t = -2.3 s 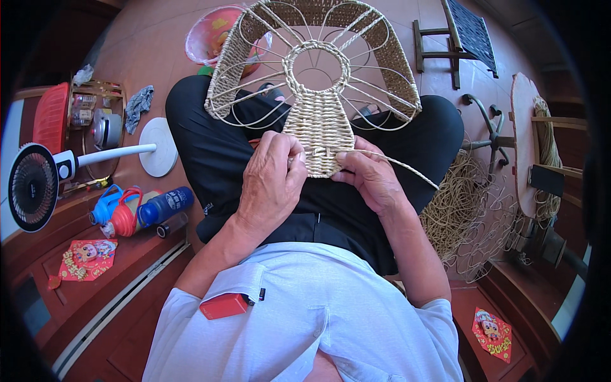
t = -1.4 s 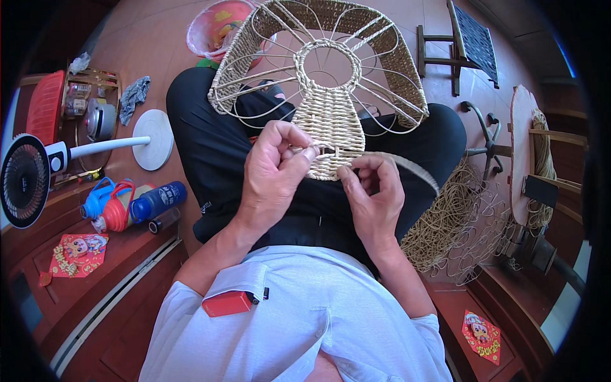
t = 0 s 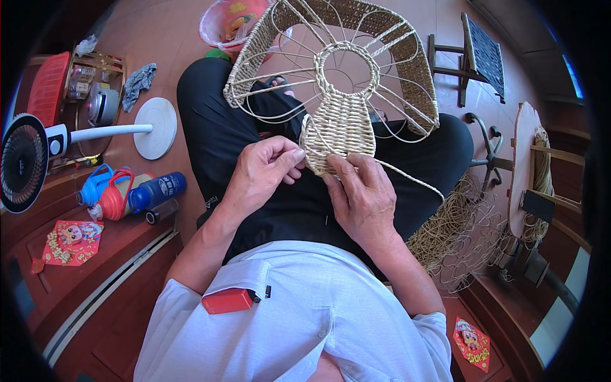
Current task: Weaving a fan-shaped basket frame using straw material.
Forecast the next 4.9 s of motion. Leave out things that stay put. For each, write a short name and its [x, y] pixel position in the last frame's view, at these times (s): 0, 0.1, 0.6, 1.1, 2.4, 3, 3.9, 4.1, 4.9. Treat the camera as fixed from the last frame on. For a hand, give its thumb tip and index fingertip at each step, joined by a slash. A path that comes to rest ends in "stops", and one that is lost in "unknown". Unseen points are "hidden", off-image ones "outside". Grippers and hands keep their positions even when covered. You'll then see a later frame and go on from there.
long twisted straw strand: [396, 170] [395, 170] [396, 171] [397, 171] [401, 175] [405, 178] [404, 177] [410, 178] [401, 176]
left hand: [300, 152]/[302, 159] [302, 148]/[304, 156] [316, 155]/[317, 143] [325, 154]/[327, 139] [297, 151]/[314, 140] [322, 158]/[329, 145] [330, 163]/[339, 146] [328, 163]/[337, 147] [325, 167]/[333, 151]

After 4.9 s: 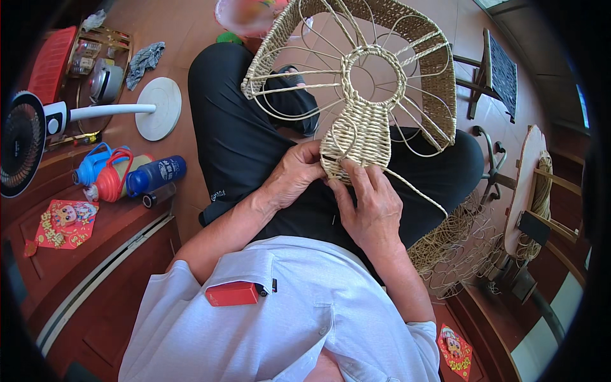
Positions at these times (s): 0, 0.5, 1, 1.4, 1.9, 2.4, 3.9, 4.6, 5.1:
woven straw fan-shaped basket frame: [368, 107] [368, 106] [369, 105] [370, 101] [369, 99] [368, 101] [363, 101] stops
long twisted straw strand: [412, 187] [413, 188] [415, 188] [416, 188] [418, 185] [416, 185] [416, 188] [254, 140] [241, 133]
left hand: [337, 169]/[346, 153] [334, 159]/[352, 153] [332, 155]/[351, 149] [324, 151]/[346, 142] [329, 155]/[335, 143] [307, 144]/[306, 141] [326, 171]/[336, 158] [183, 132]/[178, 96] [302, 158]/[316, 129]
right hand: [339, 183]/[348, 165] [341, 181]/[351, 176] [344, 183]/[354, 182] [351, 189]/[362, 192] [372, 178]/[379, 177] [348, 169]/[346, 150] [342, 167]/[339, 144] stops

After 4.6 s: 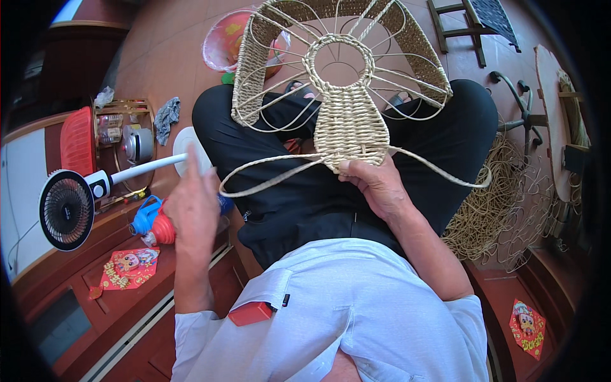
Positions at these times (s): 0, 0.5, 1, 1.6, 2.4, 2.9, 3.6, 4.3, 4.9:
long twisted straw strand: [267, 160] [247, 159] [240, 154] [280, 159] [242, 190] [249, 195] stops
left hand: [205, 171]/[191, 144] [309, 164]/[311, 134] [170, 145]/[164, 131] [241, 153]/[247, 136] [313, 160]/[312, 158] [323, 155]/[324, 157] [312, 153]/[308, 146] [324, 162]/[326, 153] [323, 156]/[323, 149]

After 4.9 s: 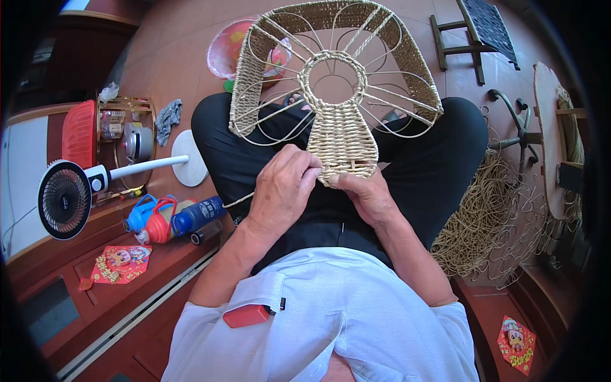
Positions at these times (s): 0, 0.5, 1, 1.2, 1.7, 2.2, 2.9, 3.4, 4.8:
long twisted straw strand: [241, 200] [238, 200] [238, 202] [244, 198] [233, 170] [285, 172] [296, 169] [239, 201] [244, 209]
left hand: [312, 168]/[313, 161] [313, 171]/[312, 164] [312, 170]/[306, 168] [315, 171]/[311, 170] [138, 162]/[144, 164] [248, 172]/[246, 158] [292, 171]/[290, 152] [315, 164]/[320, 170] [313, 171]/[315, 164]

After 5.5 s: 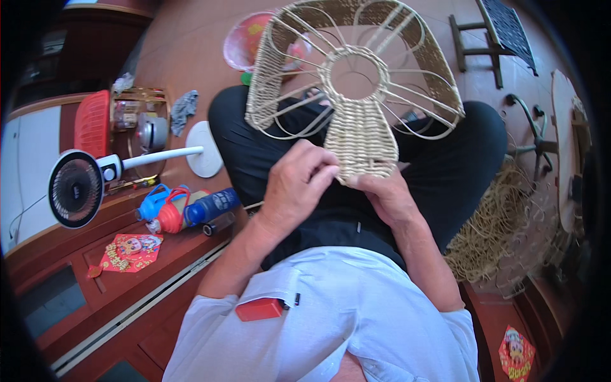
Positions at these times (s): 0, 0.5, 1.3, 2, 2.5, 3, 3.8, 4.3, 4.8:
long twisted straw strand: [254, 205] [258, 206] [248, 210] [205, 149] [177, 153] [176, 176] [265, 157] [271, 163] [272, 166]
left hand: [335, 171]/[332, 165] [341, 169]/[335, 165] [328, 168]/[325, 164] [55, 164]/[64, 170] unknown
right hand: [355, 182]/[351, 148] [362, 182]/[362, 148] [346, 181]/[345, 150] [342, 178]/[343, 150] [341, 176]/[344, 148] [342, 176]/[344, 147] [407, 193]/[398, 183] [379, 213]/[378, 198] [386, 196]/[388, 183]

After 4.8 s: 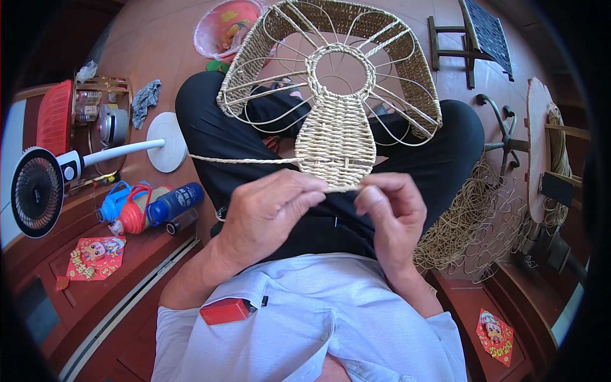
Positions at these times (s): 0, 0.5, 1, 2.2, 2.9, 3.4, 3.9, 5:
long twisted straw strand: [248, 160] [245, 140] [247, 142] [249, 144] [248, 140] [254, 128] stops
left hand: [316, 197]/[322, 183] [289, 158]/[290, 150] [293, 164]/[296, 153] [300, 181]/[317, 165] [305, 181]/[323, 164] [312, 169]/[323, 158] [313, 164]/[330, 149] [328, 166]/[329, 160]
right hand: [367, 192]/[369, 179] [345, 164]/[341, 144] [338, 169]/[331, 144] [337, 169]/[326, 151] [337, 168]/[327, 148] [336, 169]/[328, 150] [337, 170]/[335, 145] [339, 175]/[340, 143]

